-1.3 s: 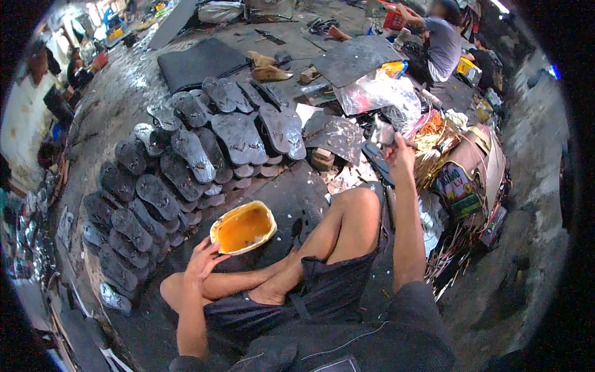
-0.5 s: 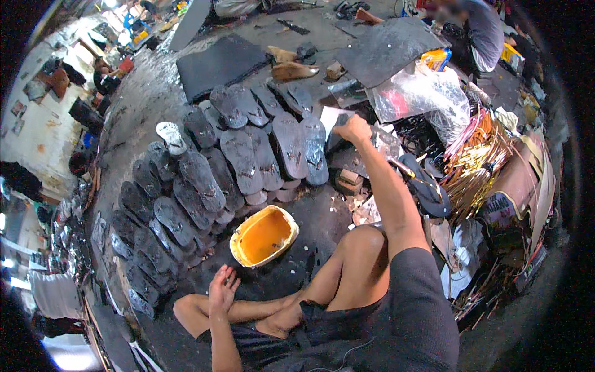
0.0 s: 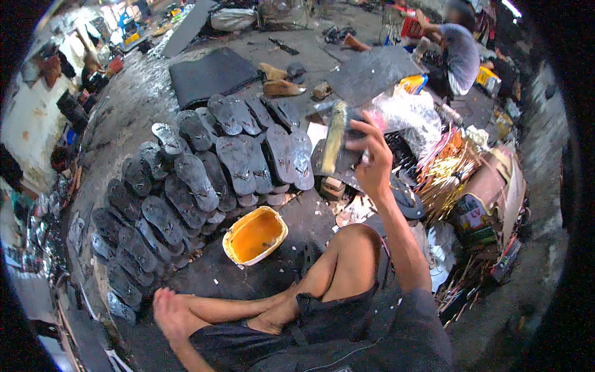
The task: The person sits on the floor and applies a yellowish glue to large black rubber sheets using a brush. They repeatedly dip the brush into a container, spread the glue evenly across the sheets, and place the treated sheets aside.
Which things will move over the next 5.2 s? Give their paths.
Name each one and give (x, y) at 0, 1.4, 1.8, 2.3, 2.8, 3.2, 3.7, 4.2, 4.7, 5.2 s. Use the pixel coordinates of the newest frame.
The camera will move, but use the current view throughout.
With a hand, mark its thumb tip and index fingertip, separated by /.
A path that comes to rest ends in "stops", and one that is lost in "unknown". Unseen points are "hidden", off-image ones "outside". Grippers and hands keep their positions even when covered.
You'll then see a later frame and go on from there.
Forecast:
flat black glue spreader: (340, 139) (334, 132) (318, 74) (420, 168) (415, 139) (248, 113) (140, 71) (147, 67) (180, 70) (141, 63)
large black rubber sheet: (214, 75) (214, 75) (214, 75) (214, 75) (214, 75) (214, 75) (214, 75) (214, 75) (208, 80) (183, 50)
left hand: (162, 300)/(159, 291) outside outside (157, 356)/(188, 356) outside unknown
right hand: (353, 155)/(351, 145) (340, 131)/(342, 124) (315, 72)/(329, 66) (426, 159)/(425, 134) (429, 139)/(420, 119) (258, 100)/(277, 99) (137, 65)/(150, 73) (176, 96)/(182, 108) (231, 88)/(231, 97) (167, 68)/(170, 63)

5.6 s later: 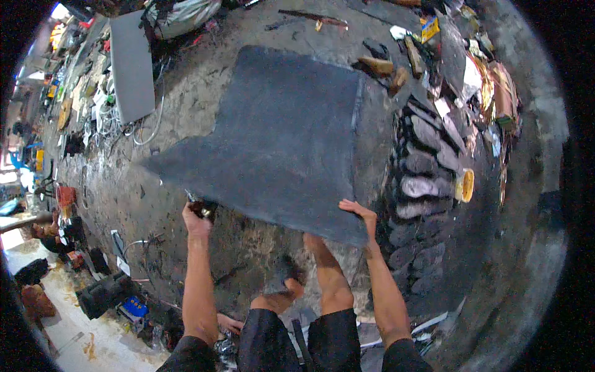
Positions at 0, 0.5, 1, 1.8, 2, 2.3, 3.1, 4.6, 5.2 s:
plastic tub of yellow glue: (465, 185) (465, 185) (465, 185) (465, 185) (465, 185) (465, 185) (448, 182) (343, 83) (297, 102)
flat black glue spreader: (200, 206) (220, 251) (201, 327) (347, 283) (423, 283) (488, 271) (451, 295) (436, 191) (329, 233)
large black rubber sheet: (279, 163) (276, 197) (295, 132) stops
left hand: (191, 198)/(198, 189) (230, 243)/(223, 240) (196, 326)/(194, 323) (335, 301)/(335, 281) (411, 295)/(413, 278) (487, 259)/(486, 249) (451, 172)/(452, 171) (322, 61)/(322, 56) (304, 76)/(308, 70)
right hand: (353, 211)/(342, 208) (327, 244)/(318, 244) (369, 336)/(375, 327) (415, 328)/(419, 320) (436, 302)/(436, 289) (492, 283)/(488, 280) (457, 296)/(454, 299) (442, 199)/(447, 206) (331, 232)/(339, 243)

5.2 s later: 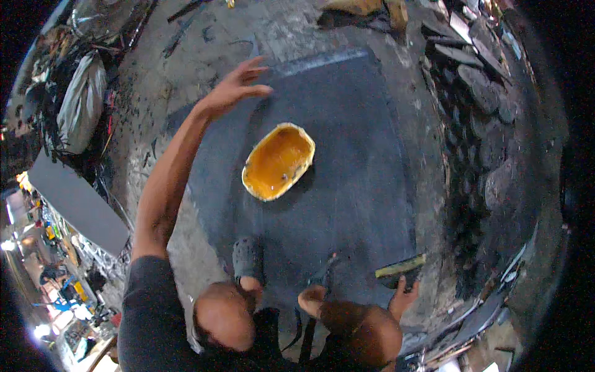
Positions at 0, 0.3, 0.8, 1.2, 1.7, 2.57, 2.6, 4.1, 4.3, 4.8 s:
plastic tub of yellow glue: (278, 162) (278, 162) (272, 156) (316, 201) (366, 211) (371, 208) (373, 206) (135, 196) (139, 198) (139, 198)
flat black glue spreader: (402, 272) (415, 222) (395, 248) (397, 230) (406, 202) (428, 162) (428, 163) (433, 243) (418, 254) (395, 181)
left hand: (261, 91)/(261, 72) (248, 187)/(255, 179) (260, 159)/(262, 147) (272, 161)/(269, 128) (305, 163)/(298, 113) (298, 167)/(301, 124) (298, 166)/(303, 124) (144, 203)/(149, 196) (171, 182)/(166, 173) (220, 140)/(208, 127)
right hand: (405, 276)/(417, 275) (416, 231)/(428, 233) (399, 257)/(407, 252) (400, 238)/(404, 232) (408, 210)/(414, 203) (417, 173)/(432, 165) (418, 173)/(432, 166) (428, 258)/(438, 247) (420, 257)/(428, 260) (403, 174)/(411, 185)

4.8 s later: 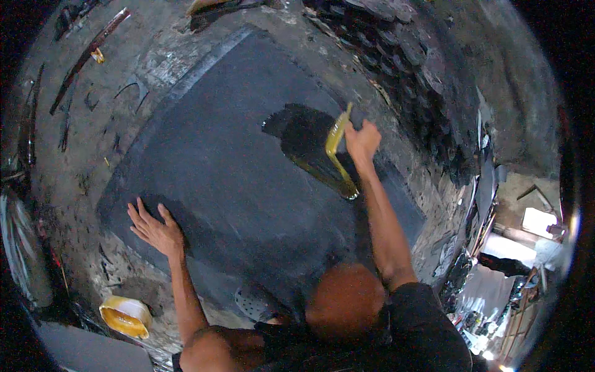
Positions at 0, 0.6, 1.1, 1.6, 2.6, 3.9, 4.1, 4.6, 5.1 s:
flat black glue spreader: (343, 132) (260, 36) (247, 67) (382, 186) (288, 79) (113, 208) (105, 214) (159, 208) (262, 113)
left hand: (158, 205)/(139, 199) (166, 208)/(143, 202) (160, 204)/(138, 197) (143, 250)/(132, 238) (184, 249)/(166, 241) (199, 282)/(180, 283) (200, 280)/(182, 276) (180, 299)/(171, 315) (140, 298)/(152, 325)
right hand: (347, 122)/(360, 126) (260, 30)/(273, 22) (268, 56)/(248, 57) (391, 183)/(383, 176) (292, 81)/(308, 77) (114, 212)/(110, 193) (111, 211)/(102, 203) (151, 185)/(147, 203) (291, 108)/(273, 104)

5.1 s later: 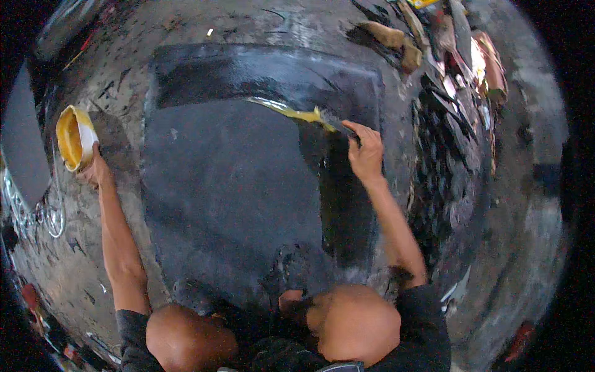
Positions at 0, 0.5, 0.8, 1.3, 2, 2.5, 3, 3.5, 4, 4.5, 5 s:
plastic tub of yellow glue: (76, 139) (82, 166) (82, 166) (82, 166) (77, 166) (93, 200) (93, 200) (93, 200) (95, 216) (101, 240) (101, 240)
flat black glue spreader: (335, 124) (328, 105) (187, 94) (158, 166) (329, 180) (365, 172) (154, 145) (198, 176) (340, 227) (285, 183) (165, 216)
left hand: (99, 142)/(80, 172) (156, 228)/(147, 216) (166, 225)/(148, 211) (158, 224)/(144, 214) (100, 164)/(79, 189) (126, 236)/(106, 237) (178, 268)/(163, 256) (137, 248)/(115, 251) (115, 218)/(98, 239) (183, 291)/(171, 283) (187, 285)/(177, 276)
right hand: (354, 141)/(348, 125) (324, 110)/(339, 109) (184, 94)/(196, 85) (170, 146)/(161, 146) (352, 190)/(341, 176) (357, 173)/(370, 172) (160, 152)/(161, 131) (209, 162)/(194, 163) (353, 245)/(348, 234) (278, 193)/(294, 187) (172, 217)/(167, 208)

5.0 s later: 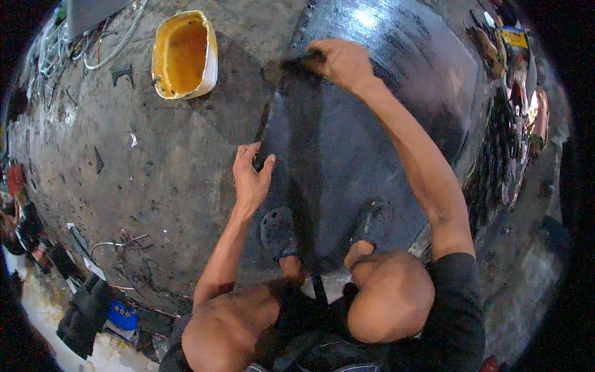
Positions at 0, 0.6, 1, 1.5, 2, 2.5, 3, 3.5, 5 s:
flat black glue spreader: (299, 62) (403, 152) (413, 218) (426, 208) (376, 263) (415, 238) (434, 182) (308, 63) (410, 255)
large black rubber sheet: (358, 121) (358, 121) (358, 121) (347, 150) (342, 151) (368, 128) (361, 125) (353, 128) (351, 137)
left hand: (269, 159)/(259, 145) (228, 227)/(220, 215) (223, 248)/(221, 239) (252, 240)/(247, 244) (254, 240)/(253, 237) (292, 237)/(290, 231) (251, 234)/(244, 227) (262, 237)/(256, 234) (250, 222)/(239, 206)
right hand: (311, 65)/(307, 56) (420, 151)/(411, 144) (421, 228)/(420, 217) (429, 221)/(432, 210) (385, 274)/(384, 265) (406, 249)/(415, 243) (421, 179)/(429, 182) (317, 73)/(324, 56) (403, 265)/(412, 258)

